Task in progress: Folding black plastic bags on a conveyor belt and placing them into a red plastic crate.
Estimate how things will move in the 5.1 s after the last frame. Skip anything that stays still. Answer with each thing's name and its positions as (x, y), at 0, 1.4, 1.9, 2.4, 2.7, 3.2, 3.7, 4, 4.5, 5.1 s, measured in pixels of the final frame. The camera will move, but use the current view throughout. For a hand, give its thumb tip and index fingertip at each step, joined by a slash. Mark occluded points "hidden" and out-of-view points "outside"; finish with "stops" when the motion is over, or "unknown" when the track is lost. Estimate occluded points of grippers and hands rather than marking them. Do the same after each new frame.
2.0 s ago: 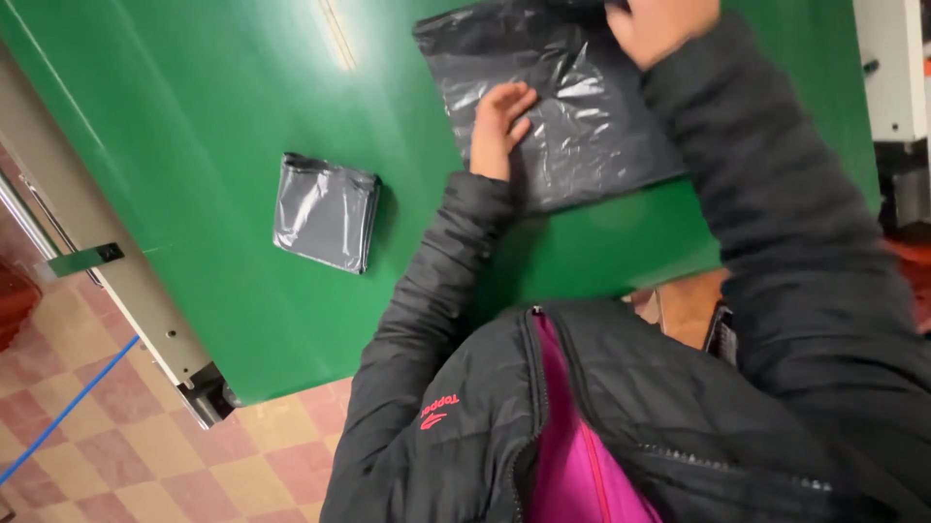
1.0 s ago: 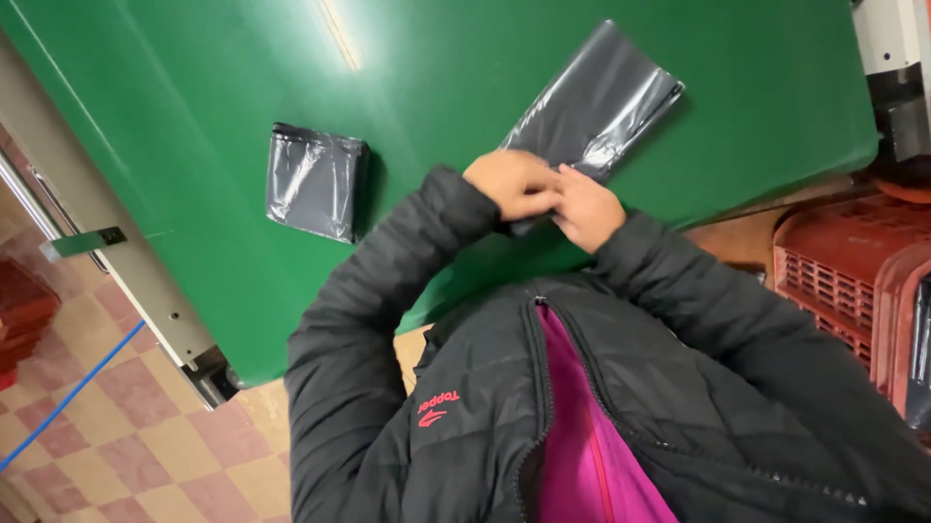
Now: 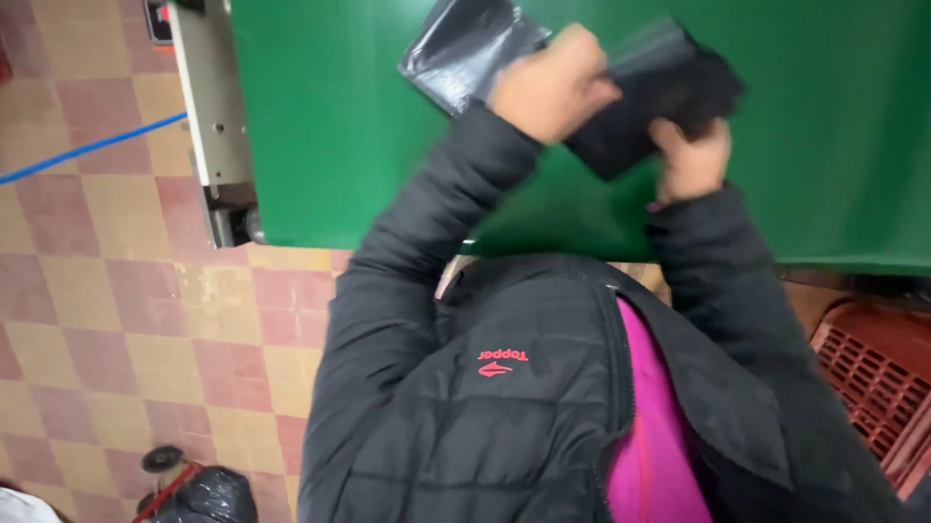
black plastic bag: (652, 102) (513, 190) (548, 273) (879, 441) (861, 360) (784, 365) (762, 387) (755, 380) (857, 495) outside
black plastic bag: (468, 51) (503, 198) (536, 265) (905, 467) (871, 372) (769, 354) (735, 360) (728, 352) hidden hidden
left hand: (613, 88)/(597, 65) (199, 80)/(137, 49) (109, 171)/(108, 154) unknown
right hand: (661, 124)/(681, 92) (535, 191)/(539, 173) (574, 272)/(581, 256) (896, 472)/(926, 465) (874, 386)/(895, 378) (736, 335)/(750, 330) (698, 343)/(721, 313) (706, 341)/(711, 316) (796, 403)/(761, 389) outside/(926, 510)

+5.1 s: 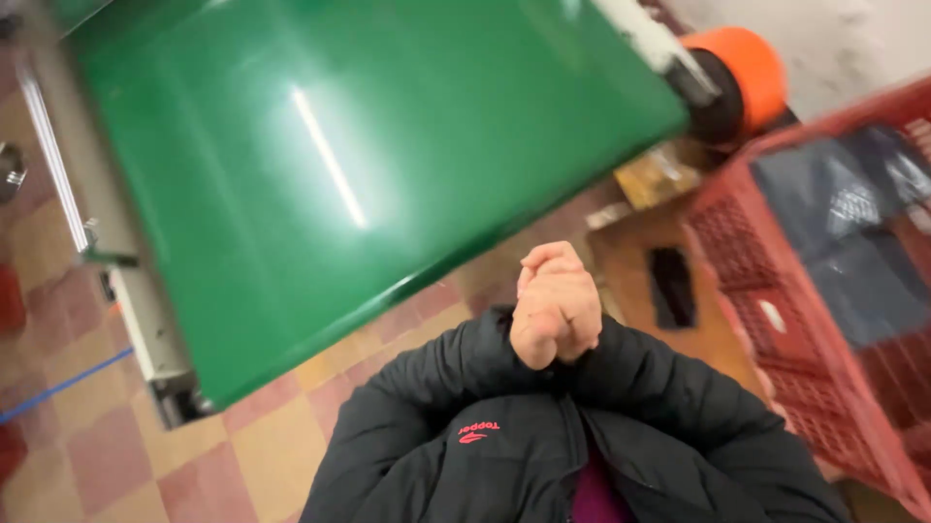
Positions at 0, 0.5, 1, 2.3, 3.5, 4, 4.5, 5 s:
left hand: (502, 290)/(501, 305) (535, 296)/(515, 294) (553, 343)/(561, 331) (439, 347)/(453, 368) (455, 370)/(463, 391) (466, 383)/(471, 403) (469, 395)/(466, 401) (605, 287)/(593, 255)
right hand: (532, 321)/(525, 310) (515, 368)/(485, 337) (508, 361)/(485, 344) outside unknown

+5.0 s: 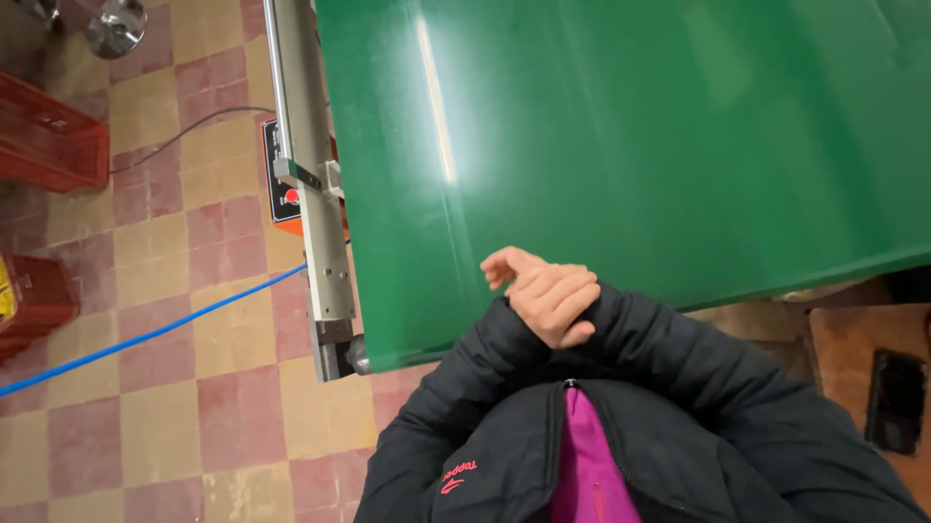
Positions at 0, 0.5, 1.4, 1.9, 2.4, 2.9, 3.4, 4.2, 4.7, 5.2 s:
black plastic bag: hidden hidden (601, 93) (633, 126) (673, 133) (599, 118) (595, 113) (567, 109) (593, 136) (592, 144)
left hand: (597, 323)/(591, 285) (625, 283)/(612, 253) (655, 266)/(638, 224) (660, 282)/(647, 226) (618, 288)/(618, 277) (492, 88)/(490, 90) (492, 83)/(484, 84) (446, 123)/(483, 118) (597, 155)/(581, 107) (521, 225)/(519, 211)
right hand: (510, 267)/(489, 266) (577, 267)/(551, 258) (727, 108)/(758, 81) (743, 148)/(792, 116) (838, 163)/(826, 158) (692, 47)/(705, 31) (656, 40)/outside (653, 135)/(641, 131) (557, 144)/(560, 98) (582, 212)/(576, 157)

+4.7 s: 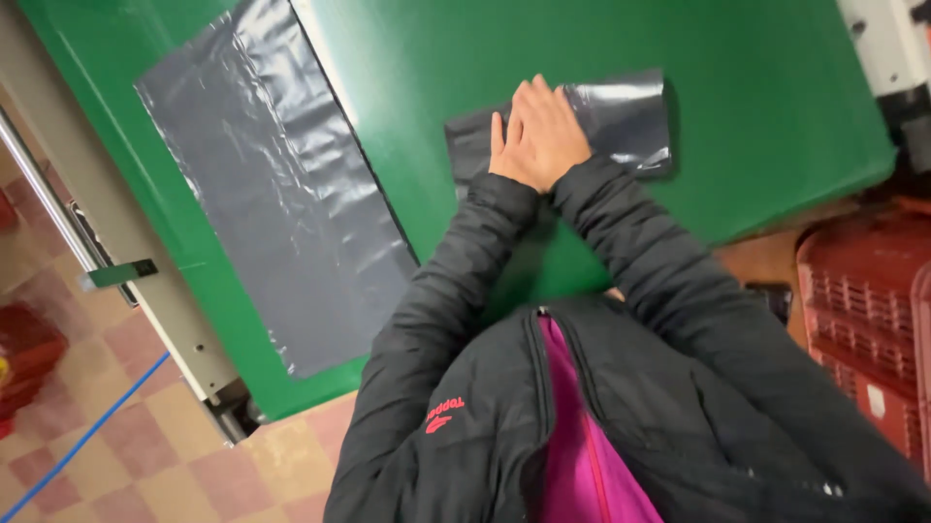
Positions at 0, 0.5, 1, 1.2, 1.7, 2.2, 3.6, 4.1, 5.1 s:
black plastic bag: (560, 134) (559, 144) (549, 167) (552, 161) (552, 146) (616, 179) stops
black plastic bag: (274, 186) (274, 186) (274, 186) (274, 186) (274, 186) (334, 178) (423, 211) (397, 194) (440, 203)
left hand: (561, 146)/(548, 95) (482, 215)/(480, 200) (491, 157)/(509, 181) (501, 155)/(491, 157) (514, 132)/(498, 134) (457, 257)/(423, 213) (335, 149)/(324, 150) (409, 200)/(406, 178) (418, 267)/(418, 261)
right hand: (522, 133)/(526, 85) (545, 207)/(541, 151) (572, 202)/(564, 192) (583, 162)/(575, 168) (572, 168)/(587, 152) (497, 228)/(495, 192) (463, 133)/(471, 108) (448, 125)/(445, 112) (439, 275)/(420, 254)

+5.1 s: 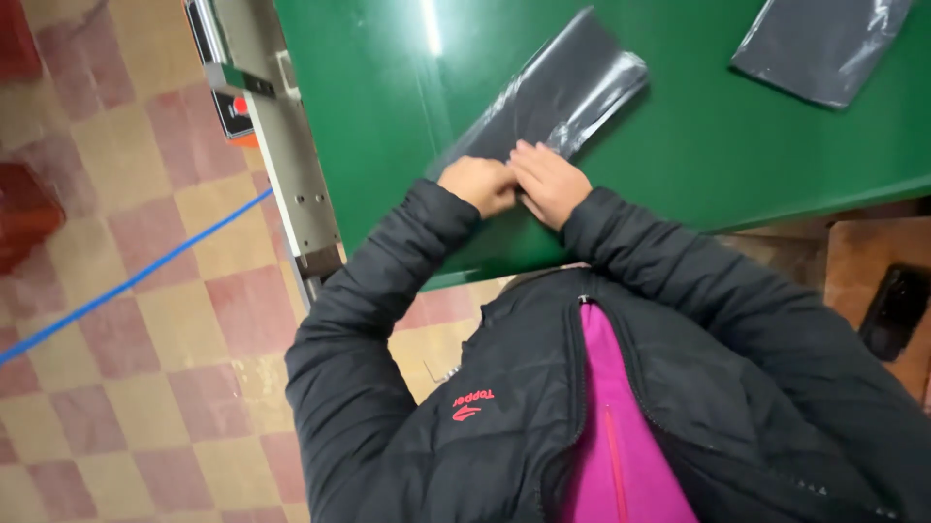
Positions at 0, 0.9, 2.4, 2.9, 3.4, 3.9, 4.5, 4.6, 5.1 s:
black plastic bag: (545, 109) (595, 115) hidden hidden hidden hidden hidden hidden hidden
black plastic bag: hidden hidden hidden outside outside (793, 72) (878, 100) (895, 67) outside
left hand: (508, 180)/(508, 174) (556, 103)/(545, 97) outside (727, 194)/(743, 170) (753, 222)/(772, 174) (712, 227)/(726, 179) (723, 225)/(724, 216) (707, 208)/(711, 197) outside
right hand: (531, 189)/(516, 162) (605, 142)/(612, 135) unknown

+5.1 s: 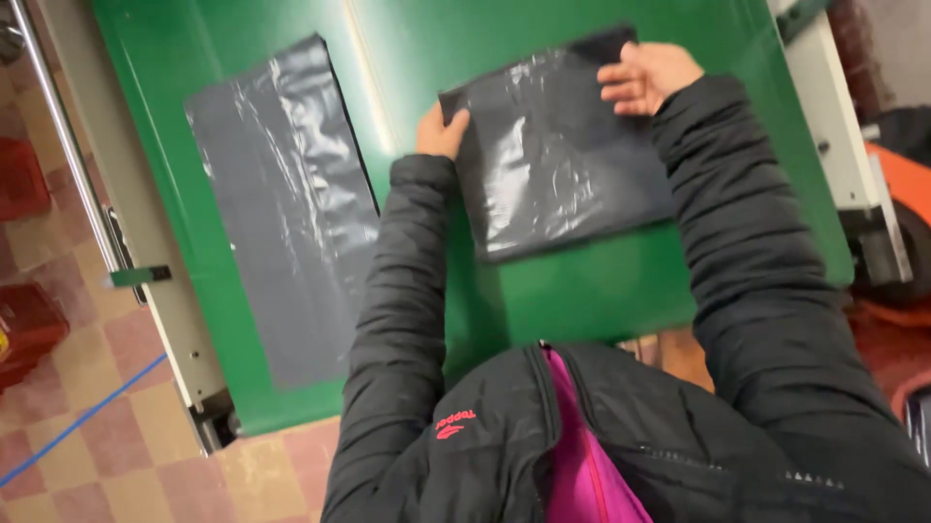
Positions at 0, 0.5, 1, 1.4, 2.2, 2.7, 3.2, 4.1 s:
black plastic bag: (560, 145) (547, 136) (551, 150) (567, 167) (568, 198) (613, 205) stops
black plastic bag: (288, 215) (288, 215) (288, 215) (288, 215) (288, 215) (355, 212) (418, 201) (439, 228)
left hand: (464, 109)/(459, 96) (479, 120)/(455, 101) (420, 160)/(468, 153) (512, 248)/(502, 221) (536, 181)/(517, 180) (419, 329)/(388, 278) (374, 339)/(371, 324) (298, 184)/(288, 182)
right hand: (631, 44)/(625, 52) (582, 66)/(592, 34) (628, 160)/(616, 156) (625, 178)/(620, 174) (593, 216)/(590, 214) (459, 273)/(451, 250) (465, 312)/(459, 301) (411, 152)/(415, 121)

